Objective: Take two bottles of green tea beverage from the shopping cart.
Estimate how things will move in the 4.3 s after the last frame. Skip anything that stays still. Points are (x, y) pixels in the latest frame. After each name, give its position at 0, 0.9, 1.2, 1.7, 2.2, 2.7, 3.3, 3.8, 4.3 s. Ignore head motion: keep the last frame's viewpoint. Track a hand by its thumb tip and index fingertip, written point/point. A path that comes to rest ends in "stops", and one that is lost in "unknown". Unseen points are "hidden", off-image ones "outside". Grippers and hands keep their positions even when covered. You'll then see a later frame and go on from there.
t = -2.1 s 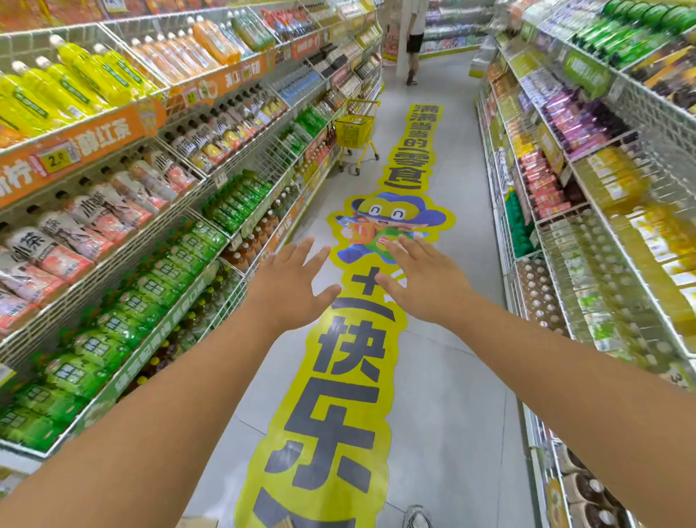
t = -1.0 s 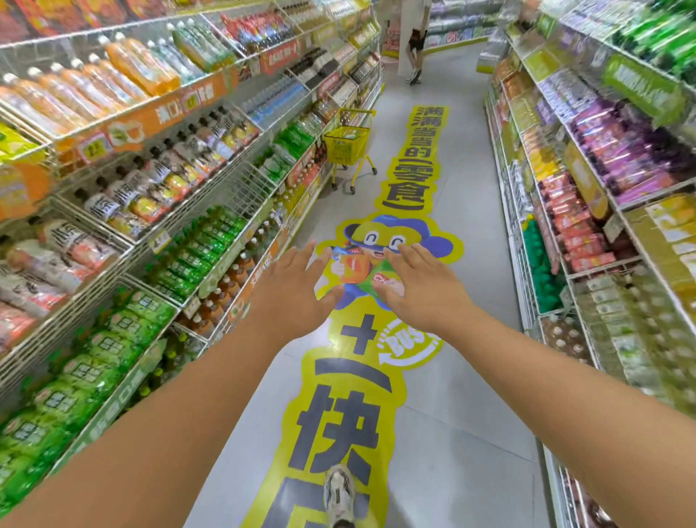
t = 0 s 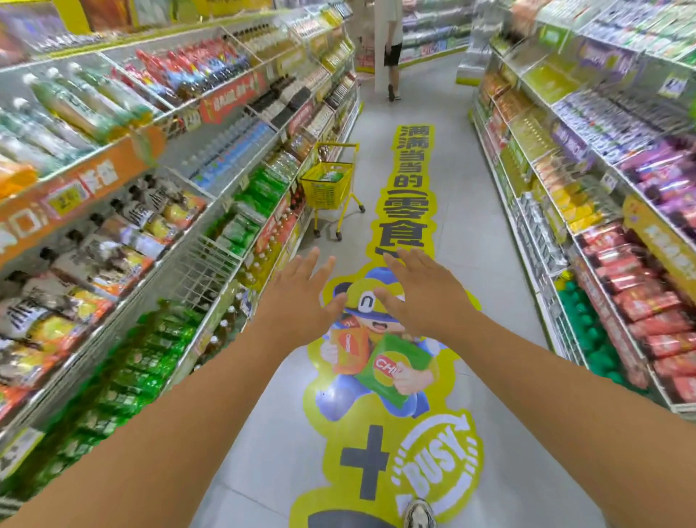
left hand: (344, 290)/(330, 252) (354, 142)/(349, 127) (356, 134)/(352, 122) (362, 116)/(356, 109) (356, 101)/(351, 95) (352, 93)/(346, 90) (328, 104)/(317, 102) (320, 131)/(309, 131) (324, 165)/(314, 169)
right hand: (379, 282)/(390, 247) (374, 141)/(383, 128) (373, 134)/(380, 123) (373, 112)/(375, 103) (363, 100)/(366, 94) (359, 92)/(359, 86) (336, 105)/(332, 102) (325, 129)/(319, 129) (327, 162)/(322, 163)

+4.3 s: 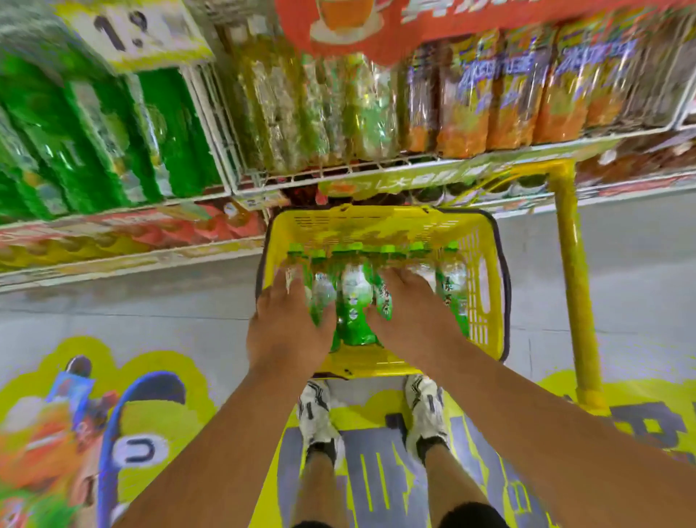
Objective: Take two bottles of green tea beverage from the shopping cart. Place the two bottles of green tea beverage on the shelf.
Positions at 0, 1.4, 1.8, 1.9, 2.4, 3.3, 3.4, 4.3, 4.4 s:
green tea bottle: (296, 283) (312, 291) (318, 255) (325, 219) hidden hidden hidden hidden hidden
green tea bottle: (357, 296) (361, 284) (412, 252) (461, 212) hidden hidden hidden hidden hidden
left hand: (329, 302)/(296, 262) (326, 300)/(300, 289) (339, 250)/(311, 237) (362, 211)/(309, 180) unknown
right hand: (367, 302)/(385, 263) (347, 300)/(367, 290) (388, 276)/(412, 241) (429, 248)/(449, 190) unknown

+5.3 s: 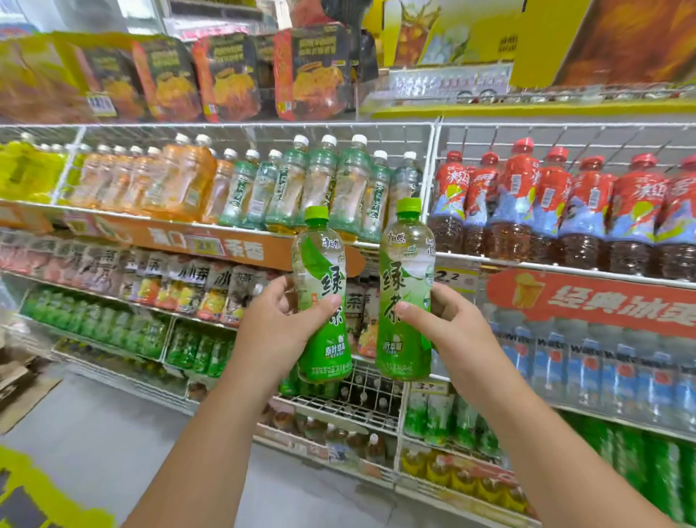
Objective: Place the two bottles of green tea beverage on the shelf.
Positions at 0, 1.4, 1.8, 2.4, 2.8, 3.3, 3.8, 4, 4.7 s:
green tea bottle: (321, 294) (277, 395) (301, 403) (329, 375) (338, 371) (344, 372) stops
green tea bottle: (406, 290) (308, 412) (334, 414) (356, 381) (357, 377) (361, 378) stops
left hand: (336, 299)/(310, 279) (284, 407)/(278, 390) (309, 411)/(300, 397) (336, 378)/(328, 377) (347, 375)/(338, 375) (350, 376)/(335, 373) (345, 375)/(338, 377) (342, 379)/(334, 374) (329, 388)/(329, 366)
right hand: (396, 307)/(407, 274) (299, 427)/(310, 411) (325, 422)/(336, 415) (349, 384)/(356, 379) (350, 380)/(355, 377) (355, 380)/(360, 377) (357, 382)/(366, 378) (357, 387)/(373, 382) (346, 394)/(359, 375)

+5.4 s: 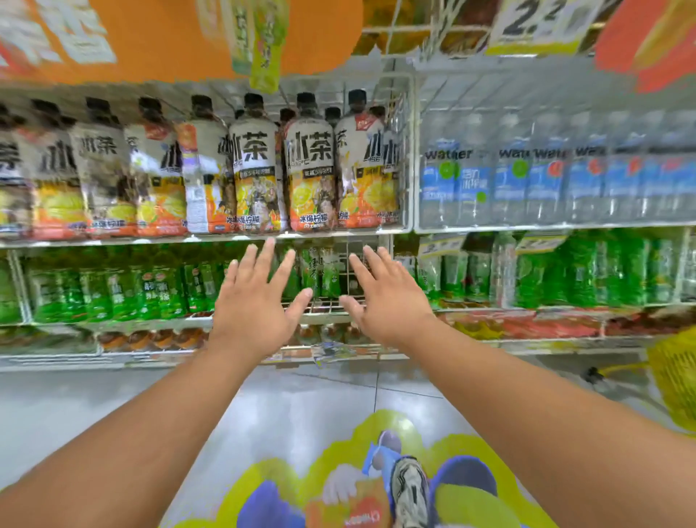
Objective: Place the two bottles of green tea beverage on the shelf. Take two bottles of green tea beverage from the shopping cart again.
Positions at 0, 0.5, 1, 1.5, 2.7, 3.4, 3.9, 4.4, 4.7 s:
left hand: (306, 287)/(286, 250) (361, 366)/(333, 254) unknown
right hand: (344, 292)/(356, 250) (419, 372)/(457, 276) outside unknown

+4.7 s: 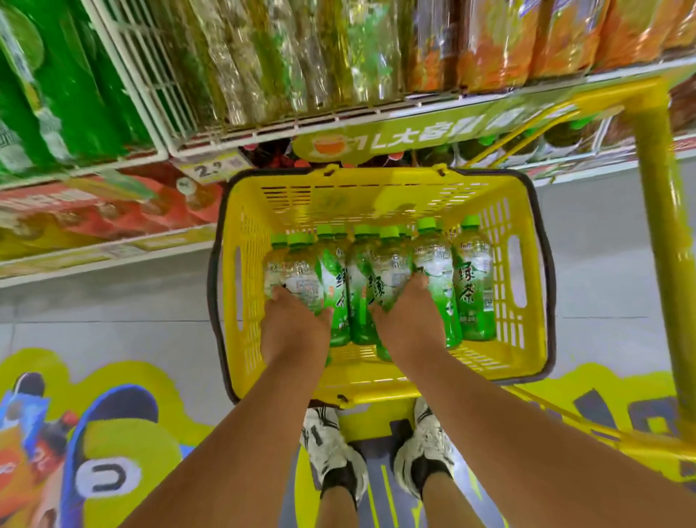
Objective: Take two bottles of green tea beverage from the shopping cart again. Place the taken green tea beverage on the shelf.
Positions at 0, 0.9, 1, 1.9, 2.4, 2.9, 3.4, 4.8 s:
green tea bottle: (303, 294) (340, 241) (365, 201) hidden hidden hidden hidden hidden
green tea bottle: (391, 292) (461, 258) (522, 243) hidden hidden hidden hidden hidden
left hand: (328, 307)/(273, 287) (380, 247)/(330, 215) (424, 226)/(353, 174) unknown
right hand: (377, 304)/(416, 277) (438, 269)/(463, 235) (495, 261)/(526, 216) unknown

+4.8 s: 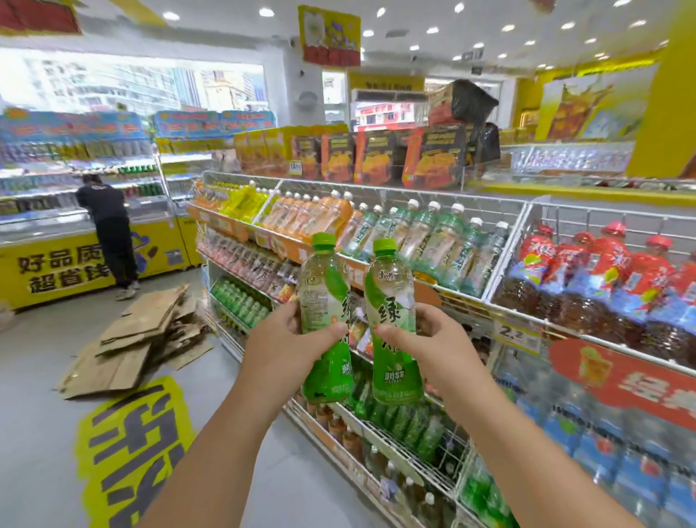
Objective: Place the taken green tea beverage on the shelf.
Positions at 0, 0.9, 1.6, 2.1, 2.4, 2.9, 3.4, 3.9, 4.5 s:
green tea bottle: (325, 318) (322, 281) (365, 374) (368, 424) (390, 433) (420, 426) (427, 427) (419, 422) (417, 419)
green tea bottle: (391, 321) (355, 298) (391, 391) (391, 447) (413, 455) (441, 441) (449, 446) stops
left hand: (343, 328)/(330, 306) (328, 287)/(326, 278) (364, 387)/(366, 369) (368, 432)/(371, 419) (391, 443)/(391, 430) (425, 432)/(421, 423) (432, 433)/(429, 423) (423, 427)/(418, 418) (422, 424)/(419, 414)
right hand: (374, 321)/(398, 298) (339, 296)/(364, 293) (375, 389)/(394, 388) (380, 445)/(393, 441) (403, 453)/(414, 451) (432, 435)/(441, 436) (440, 439)/(451, 444) (439, 437)/(448, 443) (439, 438)/(454, 439)

